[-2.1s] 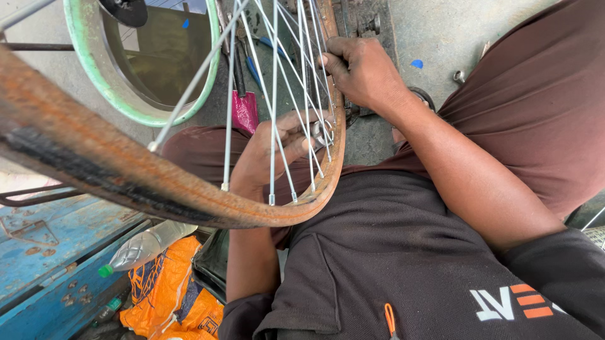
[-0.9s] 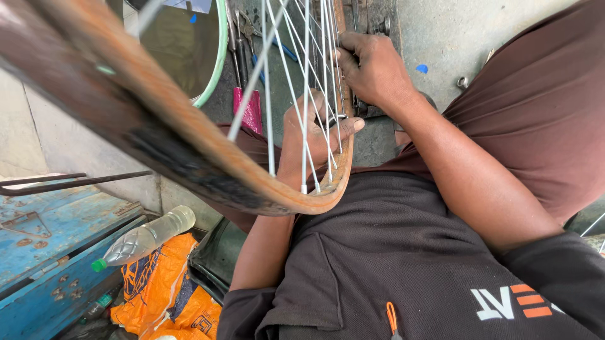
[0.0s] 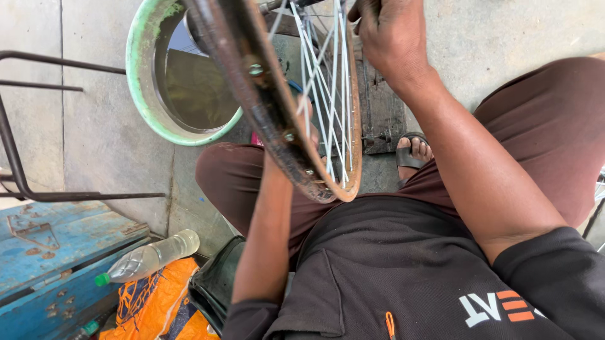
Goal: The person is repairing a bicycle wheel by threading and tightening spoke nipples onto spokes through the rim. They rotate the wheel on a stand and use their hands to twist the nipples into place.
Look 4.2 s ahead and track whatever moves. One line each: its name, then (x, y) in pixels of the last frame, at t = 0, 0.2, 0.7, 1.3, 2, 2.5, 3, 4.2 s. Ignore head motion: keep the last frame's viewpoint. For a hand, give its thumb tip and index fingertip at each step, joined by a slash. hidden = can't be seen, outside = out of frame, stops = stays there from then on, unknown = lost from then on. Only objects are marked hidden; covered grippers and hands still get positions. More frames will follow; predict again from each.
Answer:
rusty spoked bicycle wheel: (298, 94) (302, 94) (293, 99) (309, 102) (283, 109) (277, 118) stops
left hand: (307, 104)/(304, 96) (266, 22)/(254, 6) (279, 14)/(272, 4) (285, 75)/(283, 69) (346, 141)/(344, 124) (345, 141)/(346, 125) (343, 140)/(345, 126) (344, 140)/(345, 135)
right hand: outside/(356, 4) outside outside (373, 12)/(367, 19) (344, 75)/(351, 53) (341, 74)/(348, 49) (342, 74)/(347, 53) (344, 70)/(349, 55)

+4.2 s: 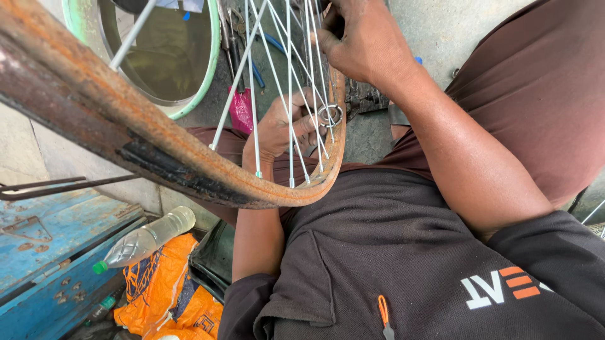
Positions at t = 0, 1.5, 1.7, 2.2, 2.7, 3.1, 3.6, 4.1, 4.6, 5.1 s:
rusty spoked bicycle wheel: (251, 99) (255, 94) (254, 97) (257, 93) (254, 96) (257, 97) (262, 97) (263, 97) (261, 100) (252, 104)
round metal spoke wrench: (329, 115) (330, 111) (333, 113) (311, 118) (335, 134) (337, 139) (333, 134) (337, 139) (334, 144) (340, 130)
left hand: (324, 117)/(326, 110) (351, 116)/(327, 117) (338, 114)/(329, 105) (316, 120)/(314, 107) (330, 137)/(334, 117) (352, 134)/(345, 119) (346, 136)/(335, 134) (351, 133)/(329, 107) (344, 152)/(339, 131) (331, 132)/(331, 129)
right hand: (317, 32)/(322, 13) (321, 31)/(326, 3) (320, 33)/(326, 7) (324, 34)/(331, 2) (325, 31)/(334, 8) (328, 32)/outside (325, 29)/outside (330, 28)/outside (326, 33)/(330, 9) (331, 22)/(334, 1)

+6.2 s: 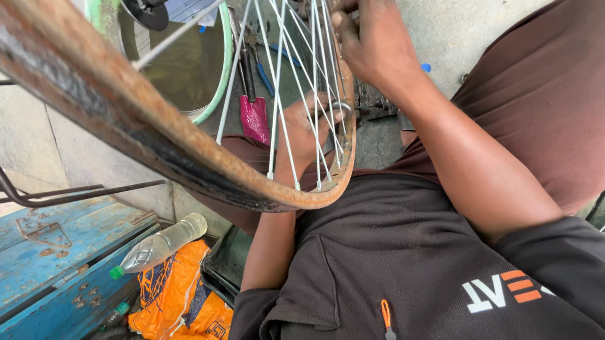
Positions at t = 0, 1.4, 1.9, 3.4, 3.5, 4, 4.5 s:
round metal spoke wrench: (337, 110) (339, 138) (337, 136) (322, 117) (326, 130) (340, 149) (336, 145)
left hand: (345, 113)/(334, 107) (332, 139)/(346, 121) (358, 137)/(343, 127) (323, 119)/(326, 102) (322, 129)/(327, 110) (325, 148)/(343, 131) (355, 148)/(341, 130)
right hand: (338, 19)/(344, 15) (329, 39)/(333, 38) (330, 41)/(334, 36) (335, 31)/(330, 17) stops

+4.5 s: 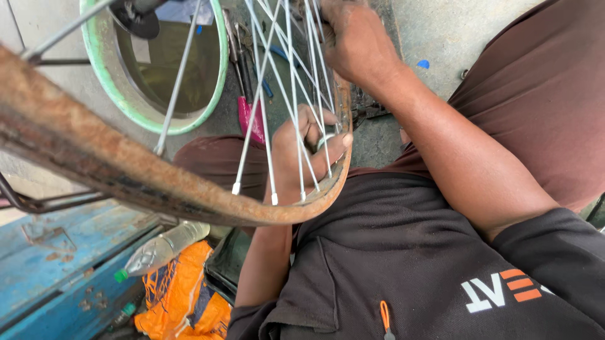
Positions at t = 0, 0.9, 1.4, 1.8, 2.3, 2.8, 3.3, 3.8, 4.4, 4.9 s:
rusty spoked bicycle wheel: (257, 109) (258, 104) (257, 98) (264, 98) (256, 95) (253, 95) (253, 91) (253, 92) stops
round metal spoke wrench: (327, 144) (329, 144) (330, 146) (332, 135) (307, 132) (325, 149) (330, 153) (332, 150) (335, 147) (334, 143)
left hand: (346, 146)/(332, 128) (337, 145)/(324, 140) (327, 146)/(331, 130) (341, 139)/(331, 133) (313, 134)/(311, 117) (330, 146)/(329, 129) (319, 158)/(332, 134) (349, 156)/(347, 133) (344, 150)/(343, 144) (352, 146)/(332, 118)
right hand: (321, 26)/(319, 16) (318, 27)/(318, 15) (322, 25)/(319, 15) (338, 37)/(335, 10) (314, 58)/(318, 40) (316, 54)/(322, 39) (319, 55)/(324, 38) (324, 54)/(331, 36) stops

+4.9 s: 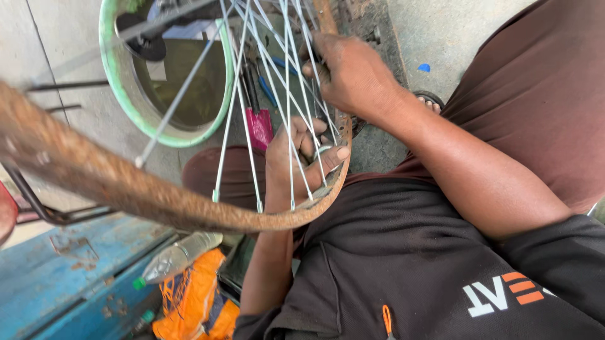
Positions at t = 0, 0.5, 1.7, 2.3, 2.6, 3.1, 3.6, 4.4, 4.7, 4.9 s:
round metal spoke wrench: (326, 154) (323, 161) (320, 153) (323, 165) (323, 166) (320, 154) (321, 158) (333, 146) stops
left hand: (343, 156)/(324, 129) (328, 179)/(333, 153) (311, 152)/(320, 134) (326, 162)/(330, 138) (333, 173)/(334, 148) (342, 158)/(325, 158) (303, 157)/(323, 140) (329, 145)/(322, 133) (332, 156)/(325, 141) (328, 156)/(322, 146)
right hand: (316, 66)/(316, 50) (311, 68)/(316, 54) (317, 44)/(319, 36) (317, 45)/(320, 42) (314, 49)/(319, 42) (322, 52)/(321, 39) (317, 49)/(320, 42) (331, 35)/(328, 30) stops

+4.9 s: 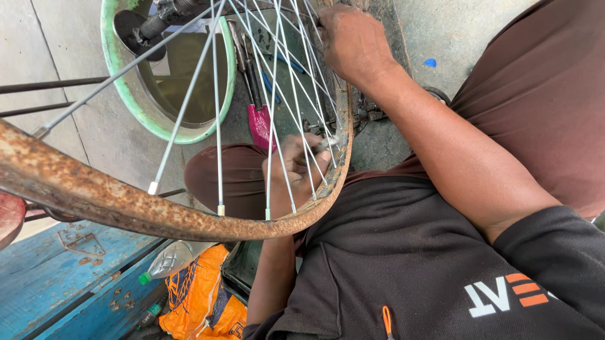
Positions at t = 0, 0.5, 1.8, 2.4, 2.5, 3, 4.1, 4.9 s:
rusty spoked bicycle wheel: (244, 115) (243, 119) (245, 124) (244, 116) (244, 115) (251, 115) (253, 110) (290, 65)
round metal spoke wrench: (328, 143) (311, 158) (325, 167) (320, 167) (322, 165) (324, 160) (320, 161) (326, 182)
left hand: (324, 152)/(318, 142) (309, 164)/(309, 152) (305, 174)/(332, 148) (316, 181)/(342, 150) (310, 185)/(339, 151) (351, 174)/(326, 159) (326, 176)/(315, 158) (286, 159)/(279, 148)
right hand: (331, 33)/(323, 22) (333, 32)/(323, 18) (330, 29)/(322, 14) (331, 28)/(323, 17) (329, 27)/(321, 13) (330, 28)/(322, 13) (327, 27)/(320, 19) (329, 17)/(324, 6)

